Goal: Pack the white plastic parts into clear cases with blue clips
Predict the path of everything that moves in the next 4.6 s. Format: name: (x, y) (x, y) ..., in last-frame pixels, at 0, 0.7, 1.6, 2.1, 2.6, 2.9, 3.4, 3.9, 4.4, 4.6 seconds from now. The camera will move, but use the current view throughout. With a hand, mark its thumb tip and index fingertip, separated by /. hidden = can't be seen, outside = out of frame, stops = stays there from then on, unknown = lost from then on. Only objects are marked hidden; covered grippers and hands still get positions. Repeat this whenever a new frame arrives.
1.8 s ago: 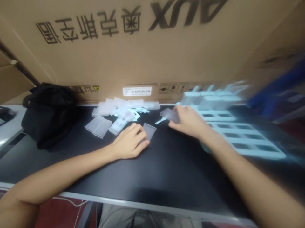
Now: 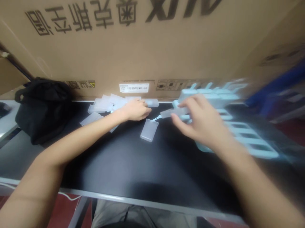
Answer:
clear plastic case: (174, 113) (174, 118) (152, 123) (152, 123) (151, 124) (154, 120) (156, 121) (152, 120) (141, 115) (142, 115)
blue slotted lid: (148, 109) (153, 128) (153, 131) (153, 133) (155, 130) (156, 128) (157, 130) (157, 129) (153, 112) (152, 111)
blue plastic stick: (156, 118) (156, 118) hidden hidden hidden hidden hidden (164, 117) (169, 106) (167, 111)
left hand: (147, 113)/(145, 114) (154, 132)/(157, 130) (154, 133)/(154, 122) (155, 134)/(155, 123) (151, 133)/(152, 111) (151, 130)/(155, 112) (151, 131)/(156, 109) (151, 129)/(148, 111) (145, 118)/(141, 114) (143, 119)/(136, 114)
right hand: (173, 115)/(176, 108) (173, 115)/(170, 106) (154, 128)/(148, 113) (158, 134)/(150, 115) (160, 129)/(151, 115) (169, 123)/(164, 108) (167, 122)/(161, 115) (171, 119)/(164, 118) (178, 110)/(179, 112) (177, 111)/(177, 113)

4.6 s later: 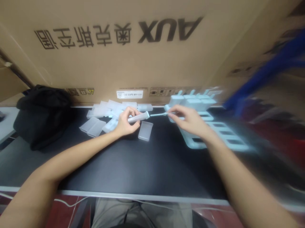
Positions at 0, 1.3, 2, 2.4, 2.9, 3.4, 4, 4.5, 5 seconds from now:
clear plastic case: (138, 118) (144, 121) (222, 105) (214, 109) hidden hidden hidden hidden hidden
clear plastic case: (145, 131) (145, 131) (145, 131) (145, 131) (145, 131) (145, 131) (145, 131) (145, 131) (151, 140)
blue slotted lid: (147, 115) (154, 117) (223, 100) hidden hidden hidden hidden hidden hidden
blue plastic stick: (160, 115) (159, 114) (230, 94) (221, 101) hidden hidden hidden hidden hidden
left hand: (140, 121)/(133, 118) (146, 127)/(138, 123) (147, 130)/(146, 126) (147, 130)/(147, 129) (147, 130)/(146, 131) (148, 131)/(146, 131) (148, 131)/(146, 132) (148, 131)/(146, 131) (155, 146)/(157, 132)
right hand: (168, 114)/(168, 116) (150, 122)/(149, 112) (209, 106)/(230, 99) (204, 110)/(220, 102) (198, 113)/(216, 105) (200, 110)/(223, 100) (194, 108)/(197, 102) (192, 108)/(198, 108) (170, 113)/(170, 108)

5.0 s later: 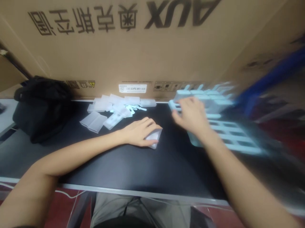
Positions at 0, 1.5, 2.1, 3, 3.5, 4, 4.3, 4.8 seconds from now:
clear plastic case: (154, 137) (155, 134) (157, 139) (161, 154) (157, 136) (159, 128) (157, 126) (150, 128)
clear plastic case: (122, 111) (122, 111) (126, 113) (128, 118) stops
blue slotted lid: hidden hidden hidden (142, 117) (149, 104) (166, 117) (166, 117) (157, 125)
left hand: (157, 143)/(160, 129) (151, 143)/(152, 141) (152, 145)/(153, 145) (155, 166)/(152, 168) (157, 145)/(165, 136) (159, 136)/(157, 127) (158, 131)/(154, 126) (157, 134)/(151, 126)
right hand: (173, 109)/(174, 103) (132, 112)/(128, 105) (142, 112)/(139, 110) (142, 119)/(142, 116) (156, 107)/(153, 107) (173, 114)/(170, 117) (173, 117)/(169, 118) (161, 127)/(160, 126)

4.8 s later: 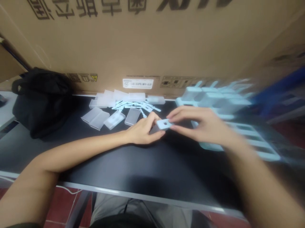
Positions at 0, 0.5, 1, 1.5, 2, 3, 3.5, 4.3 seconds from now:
clear plastic case: (158, 128) (155, 128) (157, 133) (162, 155) (159, 149) (156, 128) (162, 127) (163, 125)
blue slotted lid: (164, 124) (163, 125) (166, 133) (168, 157) (165, 150) (160, 126) (165, 119) (165, 118)
blue plastic stick: (155, 108) (155, 108) (155, 108) (155, 108) (155, 108) (169, 111) (189, 107) (187, 111)
left hand: (163, 134)/(157, 124) (162, 136)/(158, 121) (165, 142)/(166, 130) (163, 167)/(165, 158) (164, 165)/(167, 157) (166, 142)/(160, 123) (161, 130)/(160, 118) (162, 129)/(159, 116)
right hand: (170, 127)/(169, 126) (167, 126)/(164, 126) (167, 127)/(166, 131) (161, 119)/(153, 112) (158, 120)/(154, 114) (173, 115)/(170, 113) (187, 110)/(187, 109) (175, 115)/(174, 110)

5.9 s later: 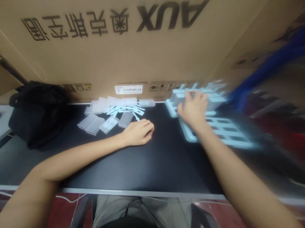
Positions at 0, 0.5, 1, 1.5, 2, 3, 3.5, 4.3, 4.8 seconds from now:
clear plastic case: (147, 103) (147, 103) (147, 103) (154, 110) (171, 117) (164, 115) (162, 121) (157, 125) (157, 125)
blue slotted lid: hidden hidden hidden hidden (161, 122) (161, 122) (158, 129) (152, 133) (151, 130)
left hand: (151, 133)/(150, 133) (150, 132)/(148, 131) (153, 136)/(152, 135) (150, 130)/(148, 123) (150, 130)/(146, 124) (153, 134)/(155, 127) (154, 134)/(152, 125) (154, 134)/(149, 128) (153, 134)/(150, 128)
right hand: (180, 104)/(185, 92) (178, 107)/(183, 92) (150, 115)/(151, 103) (155, 115)/(156, 110) (167, 120)/(169, 117) (161, 116)/(161, 108) (160, 127)/(160, 121) (156, 132)/(157, 126) (156, 132)/(158, 126)

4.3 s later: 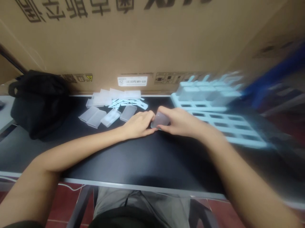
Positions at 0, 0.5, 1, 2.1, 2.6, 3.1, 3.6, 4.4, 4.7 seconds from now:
clear plastic case: (161, 120) (162, 119) (154, 126) (150, 124) (154, 124) (157, 122) (181, 104) (216, 97) (216, 98)
blue slotted lid: (155, 127) (154, 125) (147, 119) (160, 122) (158, 119) (160, 116) (185, 94) (215, 90) (216, 91)
blue plastic stick: hidden hidden hidden (169, 105) (169, 109) (164, 111) (192, 88) hidden hidden
left hand: (157, 129)/(152, 122) (156, 128)/(153, 122) (154, 126)/(151, 116) (157, 131)/(158, 119) (157, 131)/(155, 122) (158, 130)/(153, 125) (158, 132)/(154, 127) stops
right hand: (160, 126)/(161, 120) (159, 126)/(162, 120) (163, 121)/(163, 117) (169, 112)/(170, 111) (159, 115)/(162, 117) (152, 119)/(155, 113) (175, 100)/(181, 93) (203, 95)/(215, 92) (205, 96)/(218, 93)

